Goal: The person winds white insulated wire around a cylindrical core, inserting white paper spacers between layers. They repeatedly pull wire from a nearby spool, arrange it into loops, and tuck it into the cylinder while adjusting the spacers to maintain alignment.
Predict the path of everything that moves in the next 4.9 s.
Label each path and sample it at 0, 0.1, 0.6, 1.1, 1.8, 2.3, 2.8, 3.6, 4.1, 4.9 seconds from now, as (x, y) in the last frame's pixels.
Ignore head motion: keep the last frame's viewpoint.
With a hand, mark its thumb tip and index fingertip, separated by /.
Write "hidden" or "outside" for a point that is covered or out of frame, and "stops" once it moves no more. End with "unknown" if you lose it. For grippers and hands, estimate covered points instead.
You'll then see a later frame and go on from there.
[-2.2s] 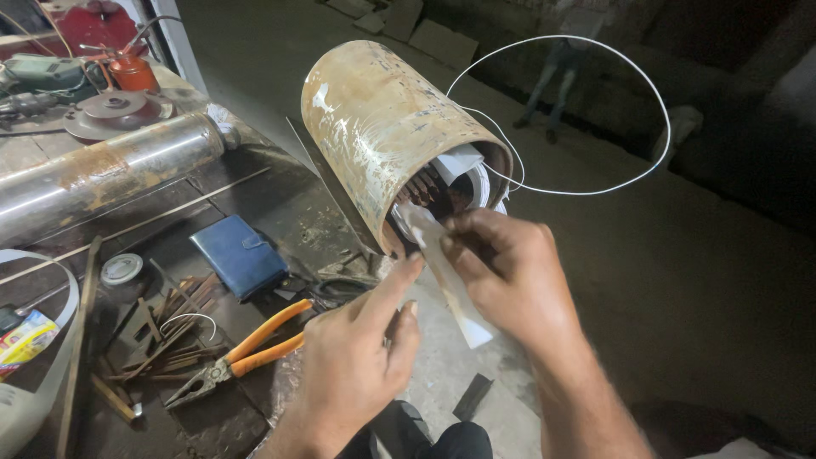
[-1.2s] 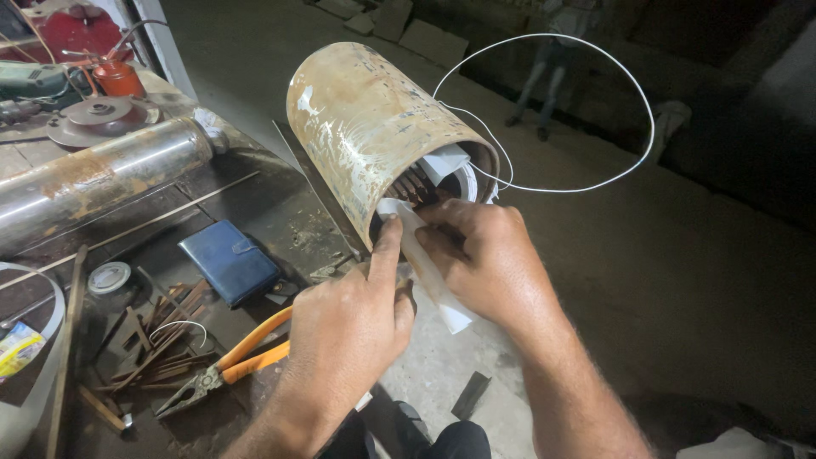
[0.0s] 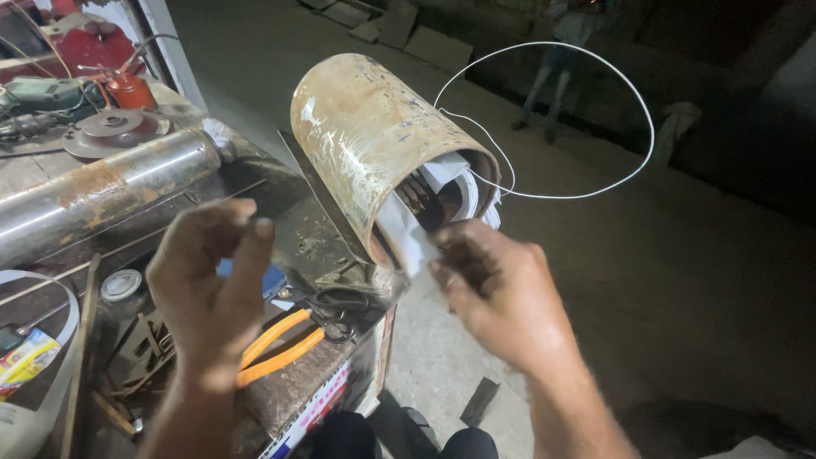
white insulating paper strip: (408, 240) (417, 232) (422, 220) (413, 229) (393, 210) (371, 218) stops
left hand: (256, 224)/(246, 210) (256, 214)/(248, 205) (254, 107)/(252, 86) (307, 110)/(332, 129) (309, 112)/(333, 127) (241, 144)/(201, 110) outside outside (210, 203)/(175, 157) (366, 229)/(399, 135)
right hand: (437, 267)/(431, 235) (453, 250)/(445, 230) (453, 222)/(448, 212) (448, 256)/(441, 233) (402, 230)/(405, 215) (470, 288)/(486, 281) (506, 342)/(514, 340) (483, 364)/(487, 361) (504, 319)/(510, 312) (421, 290)/(446, 262)

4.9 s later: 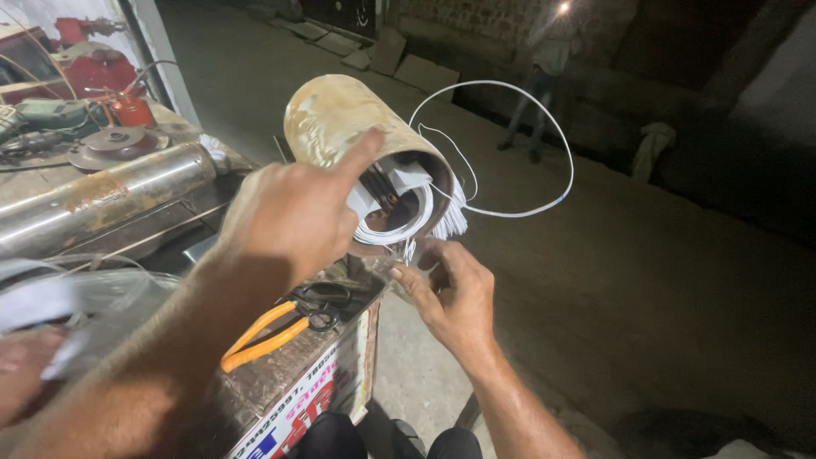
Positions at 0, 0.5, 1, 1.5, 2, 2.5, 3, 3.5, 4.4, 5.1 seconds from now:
left hand: (343, 214)/(371, 132) (309, 258)/(300, 209) (276, 354)/(255, 355) (276, 334)/(259, 332) (347, 285)/(335, 269) (352, 297)/(367, 250) (352, 303)/(366, 281) (345, 309)/(358, 284) (341, 277)/(339, 253) (348, 266)/(362, 246)
right hand: (396, 273)/(418, 247) (425, 303)/(438, 294) (417, 330)/(423, 323) (409, 345)/(413, 342) (390, 289)/(409, 258) (367, 277)/(379, 267) (379, 292)/(384, 275) (363, 304)/(373, 294) (414, 245)/(416, 214) (406, 237)/(415, 215)

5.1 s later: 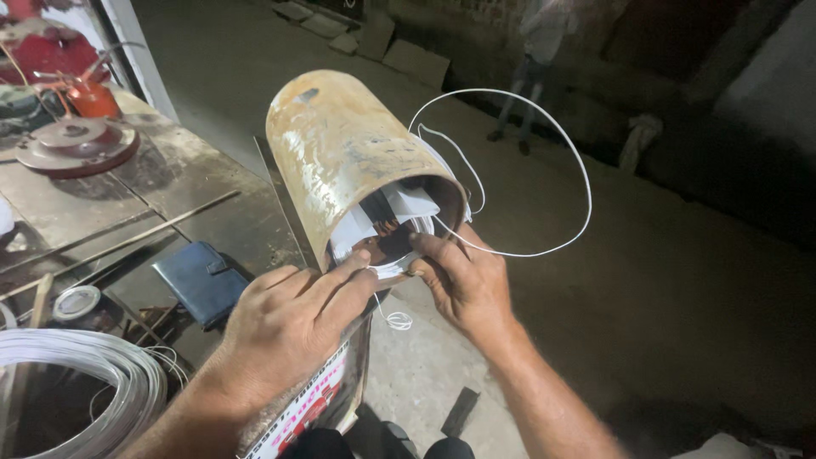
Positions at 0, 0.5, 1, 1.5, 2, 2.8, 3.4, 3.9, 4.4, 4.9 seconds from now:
rusty beige cylindrical motor stator: (361, 172) (357, 181) (352, 179) (354, 179) (352, 181) (360, 173) (416, 148) (414, 149) (383, 160) (364, 161)
left hand: (346, 297)/(361, 276) (344, 309)/(331, 283) (366, 260)/(273, 191) (358, 263)/(277, 196) (327, 255)/(279, 190) (284, 253)/(255, 199) (203, 218)/(189, 195) (289, 174)/(288, 148) (301, 146)/(302, 145) (323, 127)/(336, 126)
right hand: (408, 263)/(417, 238) (416, 262)/(429, 234) (408, 237)/(406, 221) (413, 245)/(413, 226) (436, 227)/(421, 225) (452, 215)/(435, 213) (433, 130)/(424, 118) (445, 138)/(439, 125) (464, 196)/(455, 177) (466, 212)/(467, 183)

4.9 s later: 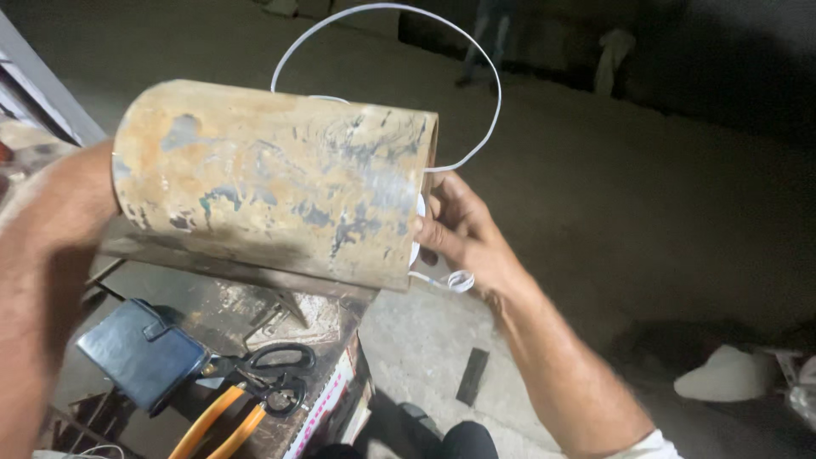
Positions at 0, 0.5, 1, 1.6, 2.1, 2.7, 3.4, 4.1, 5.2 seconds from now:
rusty beige cylindrical motor stator: (274, 181) (263, 220) (209, 294) (225, 266) (220, 262) (218, 254) (228, 251) (176, 264) (176, 264)
tied coil of white insulated wire: hidden (363, 260) (363, 260) (363, 260) (363, 260) (363, 260) (363, 260) (365, 299) (331, 356)
left hand: (220, 141)/(241, 134) (60, 125)/(58, 129) (122, 445)/(17, 325) (182, 364)/(97, 279) (149, 417)/(82, 315) outside/(97, 414) (146, 374)/(100, 282) outside (401, 351)/(384, 377)
right hand: (409, 227)/(408, 184) (324, 337)/(364, 275) (408, 402)/(412, 379) (277, 448)/(263, 438) (431, 320)/(433, 306) (504, 253)/(503, 249) (391, 198)/(390, 204) (388, 175)/(375, 149) (411, 186)/(379, 152)

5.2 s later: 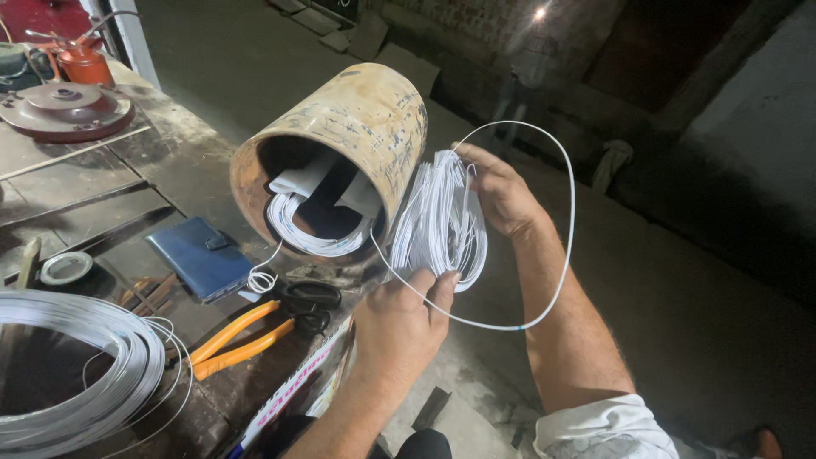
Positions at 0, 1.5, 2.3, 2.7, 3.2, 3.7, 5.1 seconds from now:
rusty beige cylindrical motor stator: (331, 163) (331, 163) (331, 163) (331, 163) (331, 163) (335, 168) (349, 162)
tied coil of white insulated wire: (449, 223) (541, 440) outside outside outside outside (337, 413)
left hand: (452, 278)/(430, 299) (454, 368)/(464, 360) outside/(340, 435) outside outside outside (199, 368)/(229, 307)
right hand: (478, 174)/(455, 146) (631, 330)/(641, 287) (401, 396)/(412, 379) outside/(351, 448) (364, 366)/(344, 314) (379, 228)/(381, 158) (453, 367)/(444, 325)

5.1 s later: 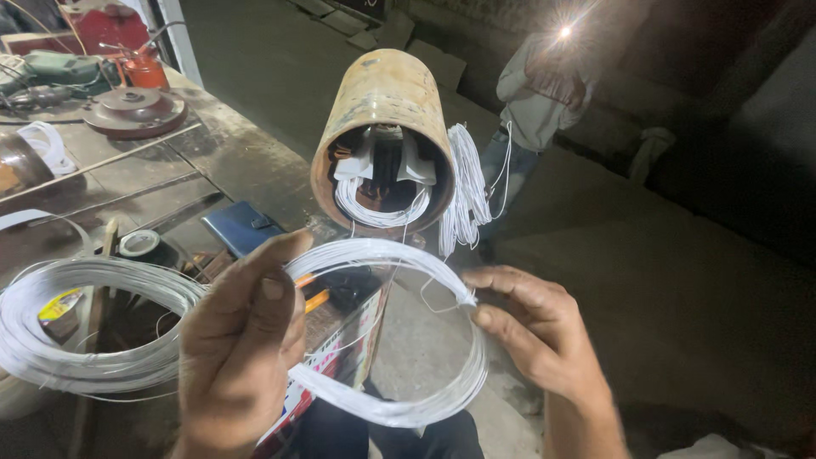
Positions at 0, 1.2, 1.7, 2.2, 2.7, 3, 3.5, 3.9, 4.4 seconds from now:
tied coil of white insulated wire: (383, 331) (449, 344) (430, 325) (389, 332) (358, 310) (368, 303) (382, 313) (424, 314) (441, 303)
left hand: (272, 295)/(293, 250) (425, 330)/(424, 273) (447, 374)/(461, 245) (434, 364)/(429, 257) (397, 332)/(395, 249) (376, 320)/(379, 256) (331, 248)/(377, 229) (336, 267)/(385, 259) (314, 206)/(287, 161)
right hand: (480, 313)/(472, 278) (467, 289)/(458, 279) (493, 350)/(491, 273) (426, 418)/(448, 295) (418, 386)/(440, 310) (425, 380)/(442, 311) (412, 310)/(430, 287) (451, 263)/(453, 251) (454, 231)/(454, 219)

